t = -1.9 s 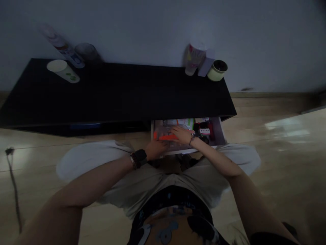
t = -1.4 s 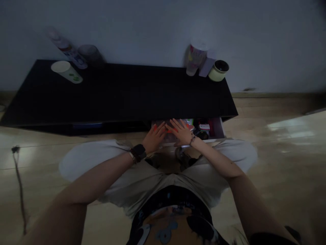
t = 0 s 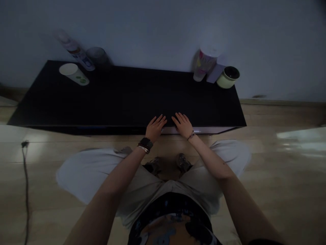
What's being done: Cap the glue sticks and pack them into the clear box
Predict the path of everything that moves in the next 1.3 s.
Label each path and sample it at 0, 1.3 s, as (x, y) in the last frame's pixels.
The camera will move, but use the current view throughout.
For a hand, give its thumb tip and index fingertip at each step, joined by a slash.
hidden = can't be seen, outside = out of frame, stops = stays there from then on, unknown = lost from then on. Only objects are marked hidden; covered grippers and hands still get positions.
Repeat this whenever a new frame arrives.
left hand: (161, 127)/(168, 121) (148, 89)/(146, 78)
right hand: (177, 125)/(171, 118) (188, 94)/(191, 80)

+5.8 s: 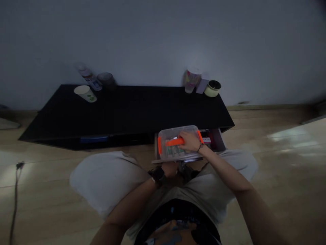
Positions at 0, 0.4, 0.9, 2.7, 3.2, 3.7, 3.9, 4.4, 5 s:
cabinet drawer: (190, 156) (183, 147) (180, 135) stops
clear box with orange latches: (179, 146) (185, 119) (171, 107) (168, 105) (161, 102) (154, 100) (154, 96) (154, 98) (144, 96)
clear lid with orange handle: (179, 142) (187, 113) (172, 98) (168, 96) (194, 84) (202, 105) (198, 101) stops
green glue stick: hidden hidden hidden hidden (158, 99) (158, 99) (158, 99) (164, 95) (170, 89)
white glue stick cap: hidden hidden hidden hidden (157, 96) (157, 96) (157, 96) (164, 89) (174, 79)
left hand: (178, 172)/(181, 168) (176, 156)/(177, 156) unknown
right hand: (181, 145)/(178, 141) (188, 117)/(186, 112) (172, 102)/(171, 98) (164, 100)/(170, 99) (196, 80)/(195, 86) (200, 105)/(204, 105) (196, 94)/(198, 93) unknown

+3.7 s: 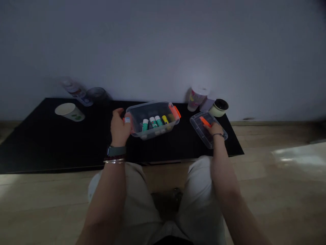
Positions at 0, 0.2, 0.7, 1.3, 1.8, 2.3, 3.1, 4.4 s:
clear box with orange latches: (152, 120) (152, 119) (152, 121) (140, 120) stops
green glue stick: (159, 122) (159, 122) (165, 119) (172, 114) (174, 135) (172, 150) (179, 135) (189, 126)
yellow glue stick: (166, 120) (166, 120) (166, 120) (166, 120) (166, 120) (166, 120) (166, 120) (158, 108)
white glue stick cap: (157, 118) (157, 118) (165, 112) (177, 104) (178, 126) (196, 121) (178, 119) (178, 119)
yellow glue stick cap: (164, 117) (164, 117) (164, 117) (164, 117) (164, 117) (164, 117) (164, 117) (170, 103)
left hand: (127, 117)/(124, 111) (150, 122)/(152, 118) (159, 132)/(160, 131) (158, 126)/(157, 117) (175, 136)/(175, 131) (178, 144)/(178, 150) (173, 134)/(174, 131) (167, 144)/(172, 144)
right hand: (205, 126)/(210, 126) (202, 116)/(204, 114) unknown

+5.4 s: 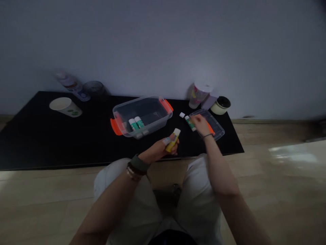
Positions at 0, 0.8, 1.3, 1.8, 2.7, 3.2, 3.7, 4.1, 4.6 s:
yellow glue stick: (173, 141) (180, 128) (183, 126) stops
green glue stick: (140, 122) (140, 122) (140, 122) (140, 122) (140, 122) (143, 114) (147, 104) (176, 128) (173, 139)
white glue stick cap: (138, 119) (138, 119) (138, 119) (138, 119) (138, 119) (141, 107) (145, 95) (184, 121) (185, 115)
left hand: (175, 133)/(177, 145) (175, 138)/(177, 132) (172, 139)/(174, 140) (175, 137)/(174, 140) unknown
right hand: (190, 117)/(188, 123) (176, 129)/(180, 131) (162, 143)/(162, 136) (147, 163)/(150, 145) (152, 126)/(149, 126) unknown

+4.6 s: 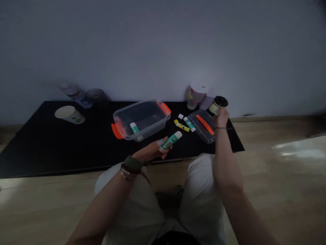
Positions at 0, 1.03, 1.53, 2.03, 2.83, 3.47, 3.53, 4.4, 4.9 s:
green glue stick: (171, 141) (163, 130) stops
green glue stick: (135, 129) (135, 129) (152, 118) (170, 108) (178, 143) (216, 125) (218, 117) (170, 119) (173, 120)
white glue stick cap: (182, 117) (184, 108) stops
white glue stick cap: (133, 125) (133, 125) (150, 112) (170, 96) (169, 144) (155, 144) (161, 140) (172, 133) (177, 139)
left hand: (171, 133)/(173, 146) (162, 133)/(160, 129) unknown
right hand: (197, 112)/(197, 119) (175, 110)/(173, 112) unknown

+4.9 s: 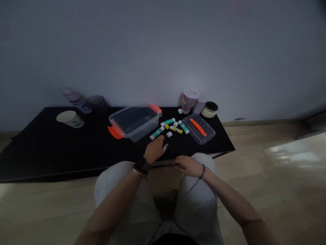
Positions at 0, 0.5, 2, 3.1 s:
left hand: (166, 146)/(165, 141) (153, 130)/(153, 147) (146, 120)/(149, 135) (164, 125)/(164, 127)
right hand: (174, 167)/(172, 165) (190, 149)/(185, 166) (178, 122)/(180, 134) (173, 124)/(173, 122)

